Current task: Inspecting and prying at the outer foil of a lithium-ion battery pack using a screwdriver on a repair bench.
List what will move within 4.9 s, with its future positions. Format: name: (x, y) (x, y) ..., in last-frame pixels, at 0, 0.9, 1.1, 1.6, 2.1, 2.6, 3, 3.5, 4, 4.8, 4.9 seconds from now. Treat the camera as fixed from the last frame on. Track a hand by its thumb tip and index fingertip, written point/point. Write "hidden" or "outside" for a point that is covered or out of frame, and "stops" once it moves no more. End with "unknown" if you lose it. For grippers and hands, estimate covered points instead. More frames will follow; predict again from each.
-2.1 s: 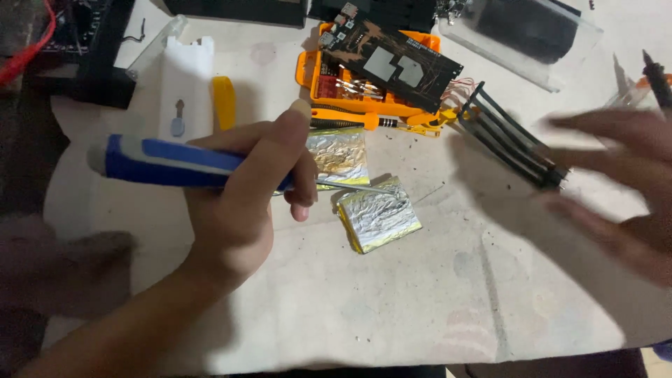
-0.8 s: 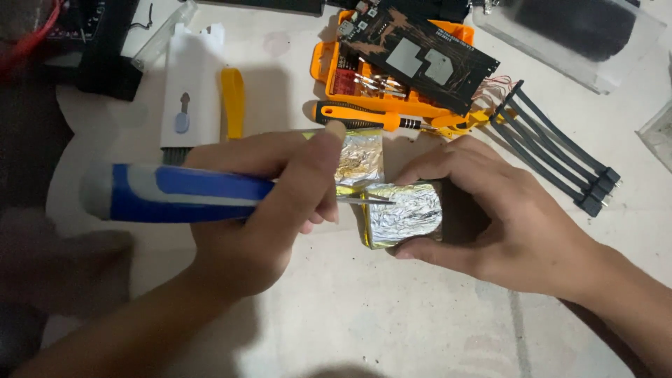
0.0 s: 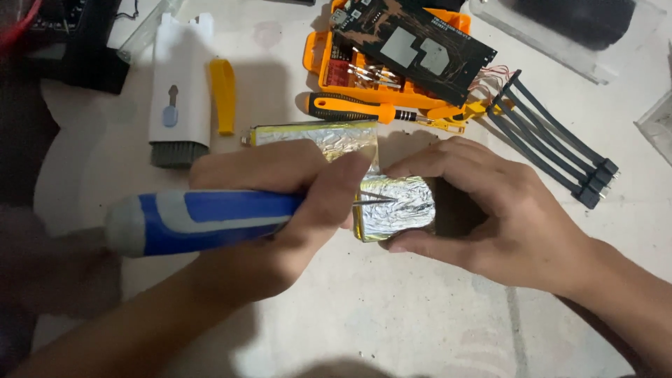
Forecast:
blue and grey screwdriver: (247, 215) (252, 246) (250, 244) (254, 230) (248, 228) (258, 246) (262, 238) (264, 226) (245, 226) (265, 219) (271, 217)
left hand: (366, 165)/(316, 220) (366, 188)/(332, 240) (364, 181)/(324, 243) (366, 175)/(318, 233) (362, 175)/(322, 227) (363, 180)/(316, 242) (368, 174)/(311, 243) (373, 173)/(357, 209) (364, 168)/(353, 231) (370, 168)/(355, 232) (373, 170)/(358, 232)

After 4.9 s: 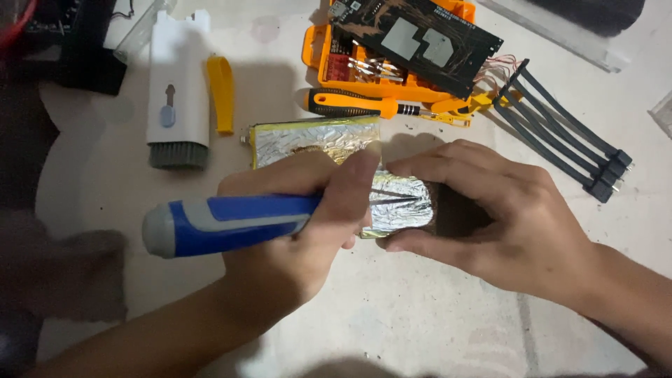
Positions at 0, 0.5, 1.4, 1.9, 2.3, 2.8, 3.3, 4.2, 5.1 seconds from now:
blue and grey screwdriver: (267, 218) (268, 191) (271, 194) (275, 187) (262, 217) (266, 200) (277, 187) (250, 199) (221, 191)
left hand: (372, 167)/(358, 231) (370, 143)/(359, 214) (373, 146)/(363, 214) (374, 147)/(363, 214) (378, 174)/(358, 231) (376, 145)/(361, 215) (384, 145)/(370, 210) (367, 153)/(361, 218) (332, 126)/(344, 197)
right hand: (393, 256)/(395, 171) (393, 255)/(416, 137) (391, 257)/(421, 125) (390, 253)/(421, 123) (394, 253)/(423, 119) (396, 252)/(426, 115) (395, 253)/(428, 114) (410, 250)/(424, 111) (408, 246)/(419, 119)

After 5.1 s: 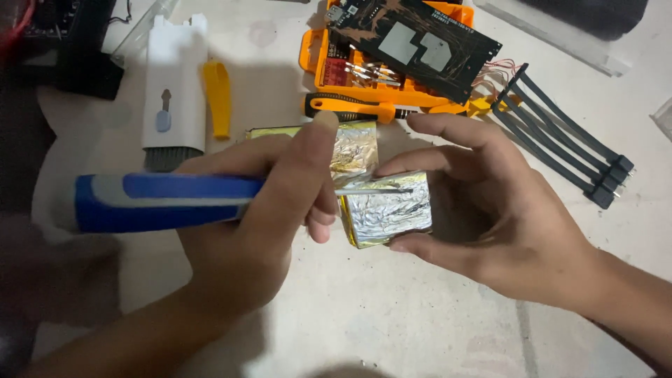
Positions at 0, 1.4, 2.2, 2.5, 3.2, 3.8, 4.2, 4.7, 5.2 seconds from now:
blue and grey screwdriver: (212, 200) (234, 193) (223, 170) (214, 185) (173, 163) (194, 156) (198, 159) (207, 154) (152, 141)
left hand: (324, 134)/(338, 204) (342, 136)/(342, 201) (316, 111)/(321, 203) (323, 124)/(327, 212) (267, 86)/(299, 182) (285, 88)/(298, 173) (285, 89)/(289, 173) (297, 91)/(299, 163) (239, 65)/(269, 166)
right hand: (404, 253)/(415, 125) (399, 251)/(394, 152) (397, 254)/(401, 166) (436, 207)/(427, 208) (582, 203)/(563, 212) outside outside outside (402, 261)/(411, 156)

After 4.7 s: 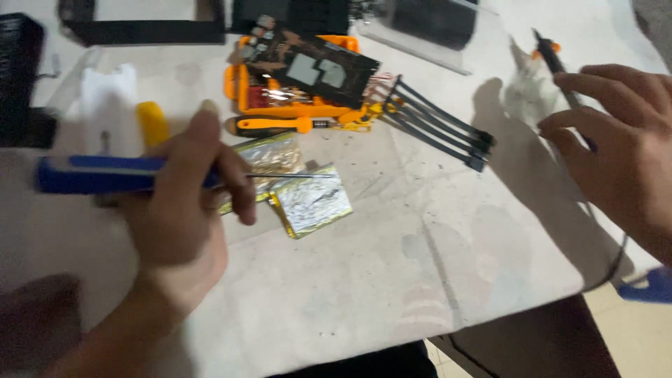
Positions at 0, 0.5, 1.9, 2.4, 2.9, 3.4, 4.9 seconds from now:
blue and grey screwdriver: (145, 174) (96, 171) (149, 195) (156, 211) (168, 206) (145, 204) (133, 190)
small folded silver foil battery cell: (312, 202) (312, 202) (353, 195) (342, 182) (326, 169) (332, 158) (315, 209)
left hand: (213, 117)/(226, 172) (161, 104)/(201, 178) (230, 149)/(251, 201) (237, 159)/(264, 191) (243, 158)/(270, 181) (202, 142)/(258, 184) (178, 139)/(245, 195)
right hand: (541, 117)/(544, 129) (330, 240)/(320, 156) (339, 220)/(338, 142) (340, 222)/(302, 131) (342, 201)/(304, 134) (365, 187)/(331, 109) (332, 219)/(307, 168)

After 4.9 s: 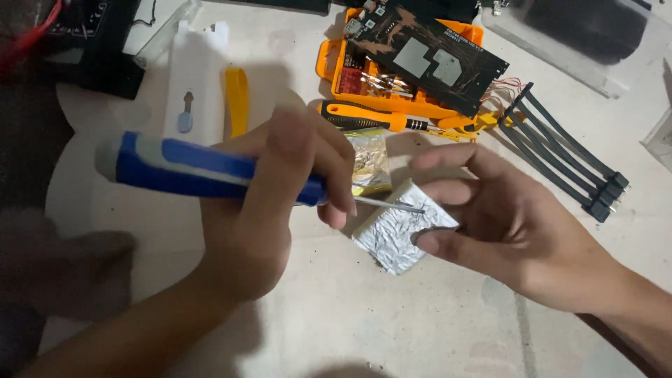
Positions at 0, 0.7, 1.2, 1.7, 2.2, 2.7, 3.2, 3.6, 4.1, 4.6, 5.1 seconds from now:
blue and grey screwdriver: (231, 176) (258, 159) (260, 156) (261, 151) (264, 142) (257, 151) (261, 151) (258, 152) (258, 154) (250, 175) (257, 190)
left hand: (302, 128)/(344, 202) (359, 128)/(345, 180) (360, 126)/(339, 194) (358, 126)/(345, 187) (359, 125)/(339, 184) (355, 126)/(340, 187) (360, 129)/(344, 194) (358, 125)/(341, 191) (361, 130)/(344, 191) (355, 137)/(331, 198) (364, 148)/(340, 216)
right hand: (424, 245)/(407, 178) (417, 288)/(399, 144) (416, 289)/(396, 149) (420, 284)/(399, 147) (417, 286)/(397, 149) stops

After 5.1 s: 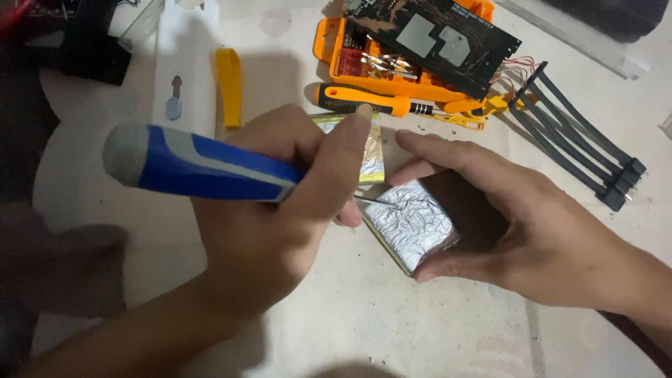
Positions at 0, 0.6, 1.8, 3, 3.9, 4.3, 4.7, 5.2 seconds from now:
blue and grey screwdriver: (247, 175) (230, 167) (235, 143) (236, 148) (247, 158) (209, 124) (231, 137) (243, 130)
left hand: (365, 127)/(340, 204) (350, 116)/(333, 192) (342, 103)/(328, 165) (346, 116)/(334, 161) (357, 128)/(345, 175) (313, 77)/(301, 156) (341, 103)/(326, 174) (343, 103)/(330, 165)

